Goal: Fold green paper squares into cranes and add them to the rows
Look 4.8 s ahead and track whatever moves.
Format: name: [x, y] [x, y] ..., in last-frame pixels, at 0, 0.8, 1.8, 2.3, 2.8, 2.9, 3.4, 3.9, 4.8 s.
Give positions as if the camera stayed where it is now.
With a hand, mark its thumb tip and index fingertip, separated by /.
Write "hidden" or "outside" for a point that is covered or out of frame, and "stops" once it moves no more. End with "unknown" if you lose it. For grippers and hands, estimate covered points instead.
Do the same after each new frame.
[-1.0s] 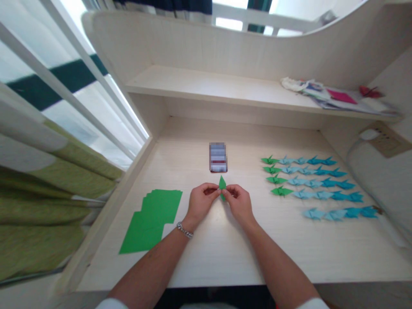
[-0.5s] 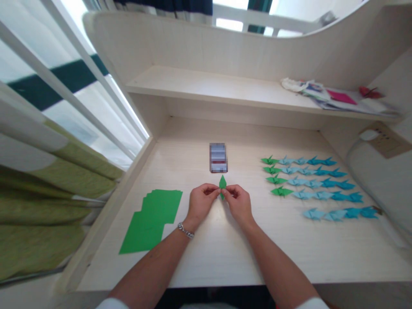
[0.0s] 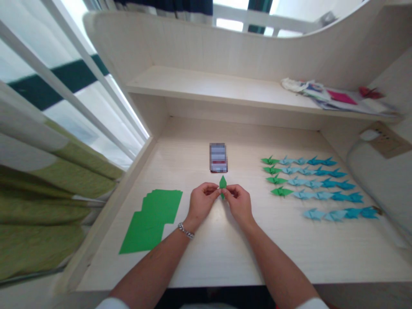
green origami crane: [223, 185] [224, 185] [224, 185] [226, 186] [226, 185] [225, 186] [222, 193] [223, 196] [225, 203]
left hand: [222, 190]/[219, 188] [222, 190]/[220, 188] [222, 192]/[225, 189] [222, 192]/[222, 188] [222, 192]/[224, 190] [222, 192]/[223, 189] [222, 194]/[221, 186] [225, 194]/[223, 188] [229, 202]/[226, 193]

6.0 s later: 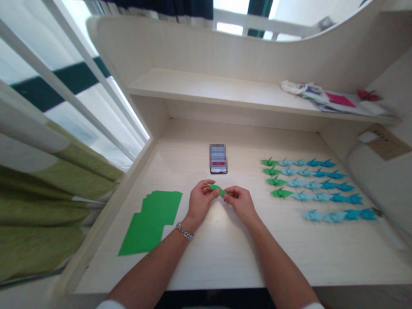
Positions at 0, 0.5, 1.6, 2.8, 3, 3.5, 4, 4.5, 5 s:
green origami crane: [218, 191] [225, 198] [223, 189] [223, 198] [224, 198] [223, 198] [223, 198] [223, 199] [221, 194]
left hand: [220, 191]/[214, 183] [227, 198]/[225, 196] [222, 193]/[219, 189] [223, 199]/[223, 196] [223, 199]/[223, 196] [221, 199]/[223, 195] [222, 199]/[223, 196] [223, 199]/[222, 195] [221, 192]/[214, 188]
right hand: [223, 196]/[224, 194] [231, 188]/[232, 185] [225, 194]/[227, 190] [225, 201]/[225, 196] [226, 201]/[225, 195] [225, 199]/[225, 196] [225, 200]/[224, 197] [224, 201]/[228, 197] [225, 193]/[226, 191]

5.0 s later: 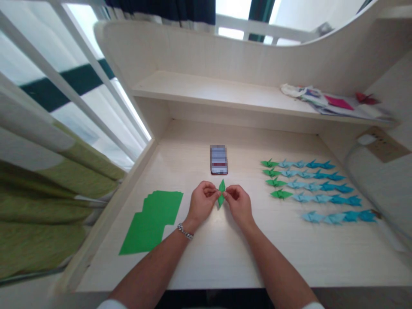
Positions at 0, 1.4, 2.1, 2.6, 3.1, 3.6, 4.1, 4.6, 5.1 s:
green origami crane: [221, 194] [223, 202] [224, 203] [223, 204] [224, 197] [223, 194] [221, 188] stops
left hand: [221, 193]/[214, 188] [222, 198]/[223, 196] [223, 198]/[224, 196] [223, 197]/[221, 191] [225, 199]/[225, 199] [220, 194]/[221, 194] [220, 191]/[220, 189] stops

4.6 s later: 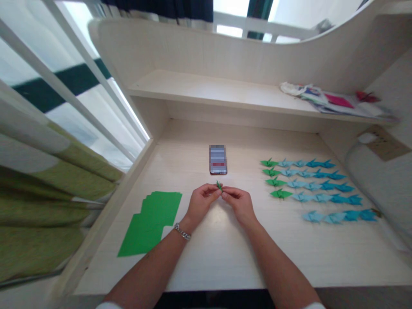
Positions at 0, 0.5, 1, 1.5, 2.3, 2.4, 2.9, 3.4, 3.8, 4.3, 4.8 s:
green origami crane: [220, 187] [220, 187] [221, 187] [222, 188] [222, 192] [222, 193] [222, 194] [223, 198] [224, 202] [225, 202] [218, 195]
left hand: [221, 193]/[220, 191] [222, 194]/[220, 191] [222, 194]/[221, 191] [221, 192]/[221, 189] [222, 193]/[221, 194] [222, 193]/[221, 194] [221, 193]/[218, 189] [222, 196]/[221, 191] [226, 200]/[223, 192] [227, 199]/[225, 195] [220, 192]/[219, 195]

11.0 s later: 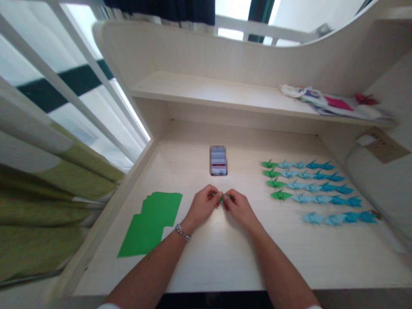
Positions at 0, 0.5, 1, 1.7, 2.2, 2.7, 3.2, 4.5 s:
green origami crane: [222, 198] [222, 200] [223, 196] [223, 192] [223, 195] [226, 195] [226, 195] [227, 189]
right hand: [225, 197]/[224, 203] [223, 196]/[223, 203] [227, 194]/[227, 200] [230, 192]/[231, 198] [227, 194]/[228, 200] [230, 192]/[230, 199] [232, 191]/[230, 200] [237, 185]/[235, 193]

